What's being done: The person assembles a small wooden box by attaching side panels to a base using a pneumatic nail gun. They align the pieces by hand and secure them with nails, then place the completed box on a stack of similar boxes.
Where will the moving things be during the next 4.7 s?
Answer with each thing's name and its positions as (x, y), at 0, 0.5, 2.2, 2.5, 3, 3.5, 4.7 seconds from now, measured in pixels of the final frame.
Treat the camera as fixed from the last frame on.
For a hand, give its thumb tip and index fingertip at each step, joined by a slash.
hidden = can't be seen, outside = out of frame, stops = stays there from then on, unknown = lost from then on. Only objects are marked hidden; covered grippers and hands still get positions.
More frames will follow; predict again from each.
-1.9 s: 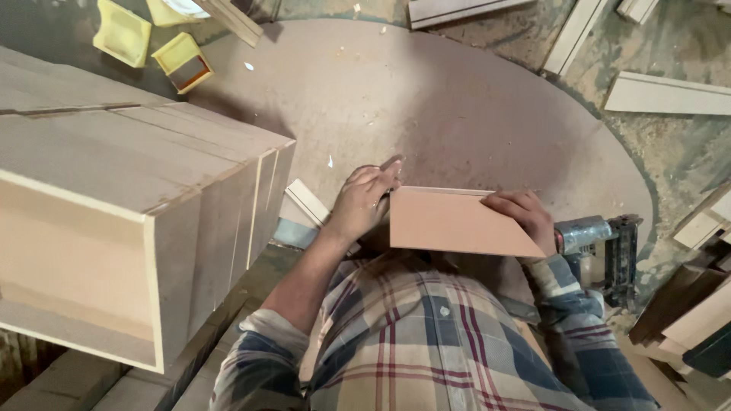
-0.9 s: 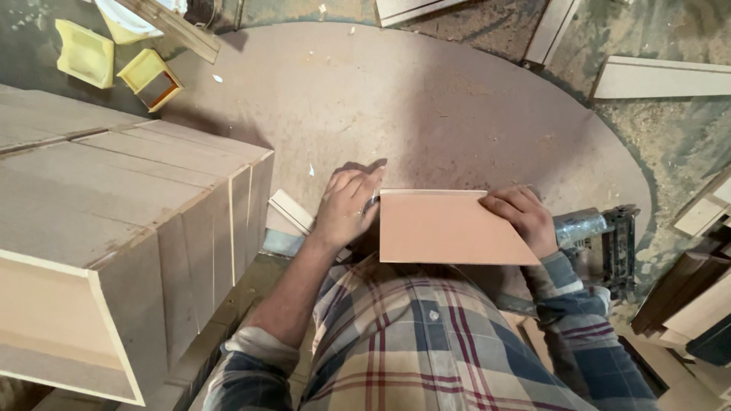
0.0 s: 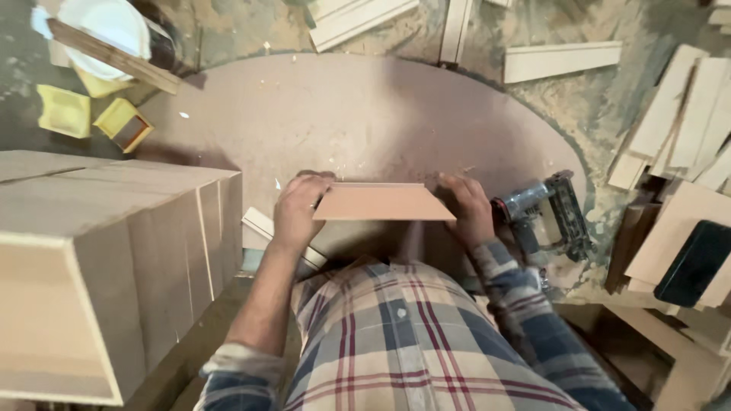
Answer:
thin brown base panel: (385, 202) (371, 156) (405, 142) (400, 141) (362, 160) (381, 157) (386, 159)
short grooved wooden strip: (379, 185) (367, 173) (396, 168) (392, 173) (370, 176) (392, 169) (396, 173)
long grooved wooden strip: (272, 233) (294, 241) (460, 198) (431, 218) (385, 250) (364, 227) (367, 258)
left hand: (325, 198)/(331, 183) (281, 234)/(290, 215) (352, 152)/(357, 135) (358, 183)/(362, 178) (344, 198)/(347, 184) (351, 197)/(360, 177) (348, 197)/(366, 184)
right hand: (446, 209)/(445, 180) (439, 227)/(439, 217) (384, 180)/(391, 162) (333, 205)/(337, 177) (382, 238)/(386, 208) (383, 232)/(386, 208) (399, 248)/(398, 226)

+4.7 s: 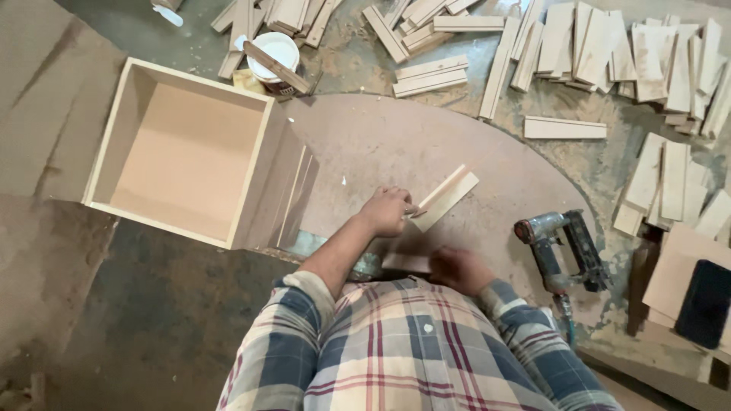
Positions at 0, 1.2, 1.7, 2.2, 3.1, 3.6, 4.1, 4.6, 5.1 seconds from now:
thin brown base panel: (440, 190) (433, 193) (439, 196) (469, 197) (478, 193) (475, 191) (479, 189) (481, 188) (486, 186)
short grooved wooden strip: (447, 202) (421, 210) (428, 211) (462, 213) (467, 210) (463, 211) (465, 209) (467, 208) (470, 206)
long grooved wooden strip: (411, 264) (474, 221) (497, 227) (469, 241) (428, 244) (415, 239) (428, 233) (416, 237) (412, 234)
left hand: (401, 219)/(418, 212) (385, 205)/(380, 203) (387, 210)/(390, 194) (430, 212)/(430, 214) (429, 210)/(430, 213) (428, 208)/(431, 210) (429, 209)/(434, 211) stops
right hand: (437, 275)/(438, 255) (479, 228)/(473, 225) (497, 244)/(493, 242) (460, 270)/(477, 250) (422, 255)/(427, 243) (423, 255)/(427, 244) (423, 250)/(435, 238) (423, 250)/(433, 239) (421, 257)/(425, 247)

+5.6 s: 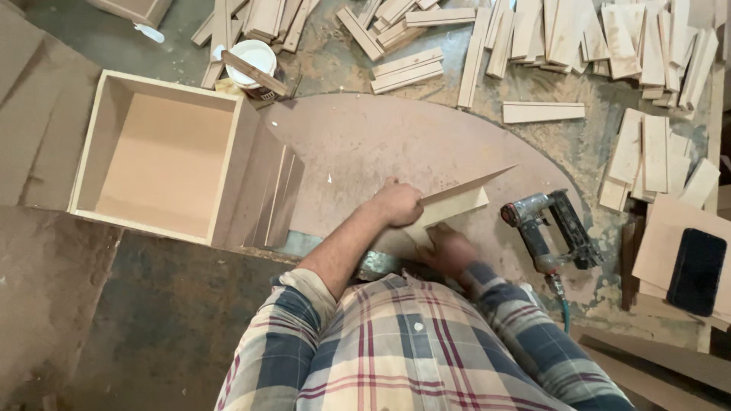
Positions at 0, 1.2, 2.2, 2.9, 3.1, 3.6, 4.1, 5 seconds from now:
thin brown base panel: (466, 185) (415, 194) (413, 215) (412, 216) (414, 215) (413, 215) (403, 206) (409, 186)
short grooved wooden strip: (452, 207) (415, 213) (417, 223) (418, 225) (419, 224) (406, 223) (397, 216) (400, 197)
long grooved wooden strip: (418, 236) (469, 184) (405, 198) (405, 196) (409, 195) (421, 198) (404, 185) (412, 189)
pneumatic nail gun: (551, 231) (551, 231) (551, 231) (551, 231) (551, 231) (546, 222) (543, 211) (554, 226)
left hand: (415, 207)/(413, 208) (387, 201)/(382, 204) (374, 205)/(382, 204) (374, 207)/(381, 204) (376, 204)/(380, 202) (370, 202)/(375, 191) (373, 195)/(365, 179) (387, 187)/(383, 168)
right hand: (418, 248)/(425, 234) (486, 212)/(474, 202) (440, 209)/(408, 197) (439, 210)/(407, 196) (442, 209)/(410, 195) (502, 206)/(518, 184) (530, 242)/(543, 225) (565, 128)/(580, 105)

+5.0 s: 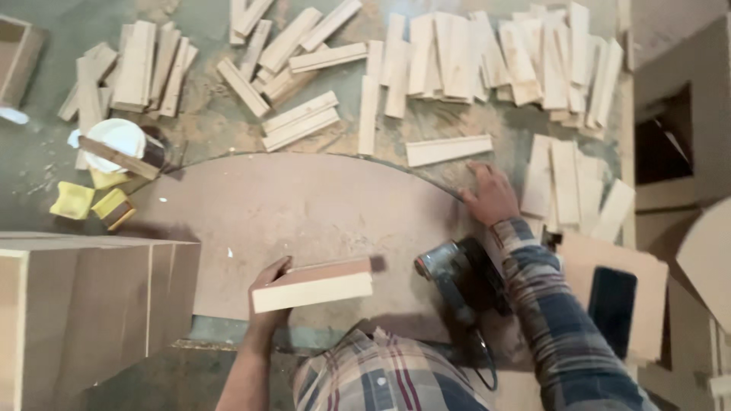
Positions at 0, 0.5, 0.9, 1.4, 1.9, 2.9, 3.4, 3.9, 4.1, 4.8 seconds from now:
thin brown base panel: (320, 272) (343, 279) (343, 279) (343, 279) (343, 279) (343, 279) (343, 279) (343, 279) (343, 279) (357, 301)
short grooved wooden strip: (326, 263) (356, 276) (356, 276) (356, 276) (356, 276) (356, 276) (356, 276) (356, 276) (356, 276) (366, 287)
long grooved wooden strip: (313, 292) (335, 293) (335, 293) (335, 293) (335, 293) (335, 293) (335, 293) (335, 293) (335, 293) (357, 305)
tapered wooden side panel: (449, 150) (461, 178) (467, 275) (457, 288) (430, 282) (430, 291) (428, 286) (425, 289) stops
tapered wooden side panel: (138, 63) (138, 63) (138, 63) (133, 55) (203, 173) (182, 384) (201, 371) (218, 373) (224, 375) (251, 355)
left hand: (295, 279)/(288, 258) (266, 240)/(268, 226) (204, 110)/(186, 94) (175, 84)/(163, 89) (240, 215)/(246, 210) (224, 313)/(211, 301) (246, 311)/(245, 294) (271, 311)/(272, 295) (275, 313)/(276, 297) (294, 322)/(292, 291)
right hand: (464, 190)/(474, 165) (475, 198)/(481, 175) (473, 277)/(476, 273) (450, 276)/(448, 273) (420, 293)/(429, 282) (400, 307)/(408, 307) (396, 309)/(401, 306) (393, 313)/(397, 308) (393, 316)/(394, 310) (390, 319)/(393, 312)

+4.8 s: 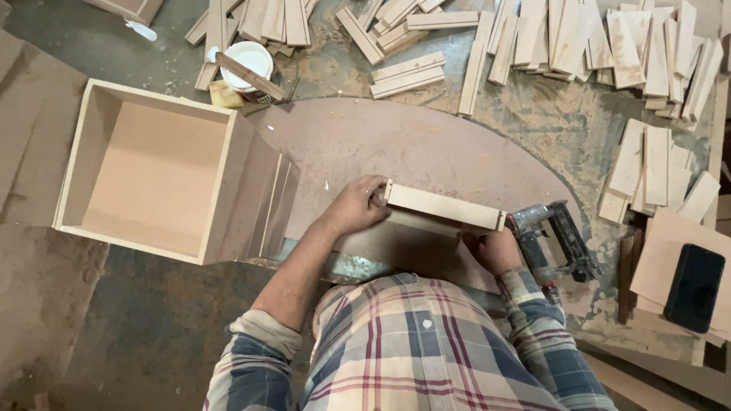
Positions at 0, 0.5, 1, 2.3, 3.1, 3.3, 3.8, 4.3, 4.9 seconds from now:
thin brown base panel: (432, 217) (436, 219) (438, 224) (441, 222) (446, 248) (446, 251) (449, 252) (446, 247) (448, 244)
short grooved wooden strip: (424, 224) (425, 225) (428, 229) hidden (442, 243) stops
long grooved wooden strip: (445, 207) (446, 209) (449, 213) (450, 230) (455, 261) (456, 265) (460, 263) (456, 258) (458, 254)
tapered wooden side panel: (500, 223) (502, 224) (506, 226) (506, 243) (497, 250) (498, 253) (500, 251) (497, 247) (497, 244)
tapered wooden side panel: (386, 193) (386, 199) (390, 200) (389, 210) (389, 221) (388, 224) (394, 226) (390, 225) (389, 223)
left hand: (385, 211)/(388, 184) (383, 215)/(390, 186) (379, 210)/(391, 188) (380, 224)/(391, 195) (383, 225)/(393, 204) (383, 230)/(393, 202) (385, 223)/(394, 203) (382, 221)/(393, 202) (382, 218)/(393, 201)
right hand: (464, 234)/(467, 229) (465, 234)/(466, 228) (463, 236)/(470, 233) (465, 245)/(469, 227) (463, 252)/(471, 226) (464, 253)/(472, 228) (465, 253)/(472, 229) (464, 250)/(469, 227) (462, 245)/(466, 224)

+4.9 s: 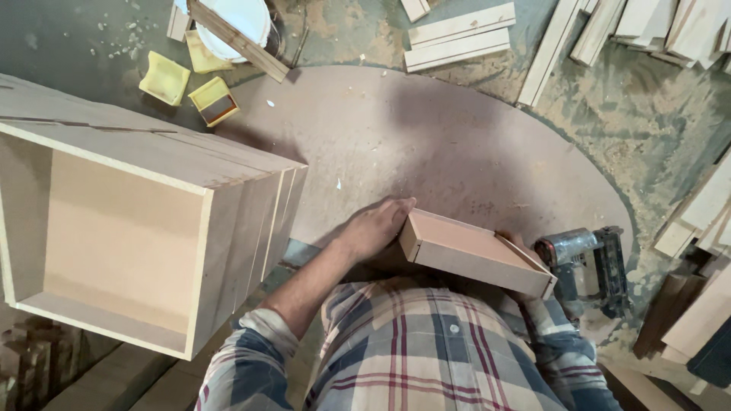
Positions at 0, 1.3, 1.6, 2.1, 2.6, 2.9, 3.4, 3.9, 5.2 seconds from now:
thin brown base panel: (466, 240) (465, 214) (458, 229) (438, 217) (438, 190) (429, 207) (414, 181) (413, 214) (413, 215)
short grooved wooden strip: (455, 221) hidden (446, 233) (430, 232) hidden hidden hidden hidden hidden
long grooved wooden strip: (482, 269) (466, 228) (466, 215) (424, 180) (439, 138) (430, 162) (416, 139) (415, 169) hidden
tapered wooden side panel: (528, 260) (533, 249) (533, 237) (491, 235) (473, 183) (453, 206) (438, 181) (438, 209) (436, 211)
tapered wooden side panel: (409, 237) (402, 210) (402, 202) (383, 189) (413, 207) (412, 216) (405, 201) (406, 227) hidden
left hand: (398, 219)/(413, 199) (390, 217)/(404, 188) (396, 220)/(402, 176) (403, 211)/(397, 209) (398, 216)/(389, 210) (391, 255)/(400, 218) (411, 238)/(405, 230) (418, 286)/(423, 275) (438, 287)/(424, 283)
right hand: (486, 254)/(494, 231) (490, 250)/(498, 229) (492, 245)/(495, 235) (493, 290)/(517, 251) (452, 250)/(492, 251) (443, 258)/(470, 241) (450, 277)/(450, 260) (453, 280)/(446, 266) (554, 264)/(565, 269)

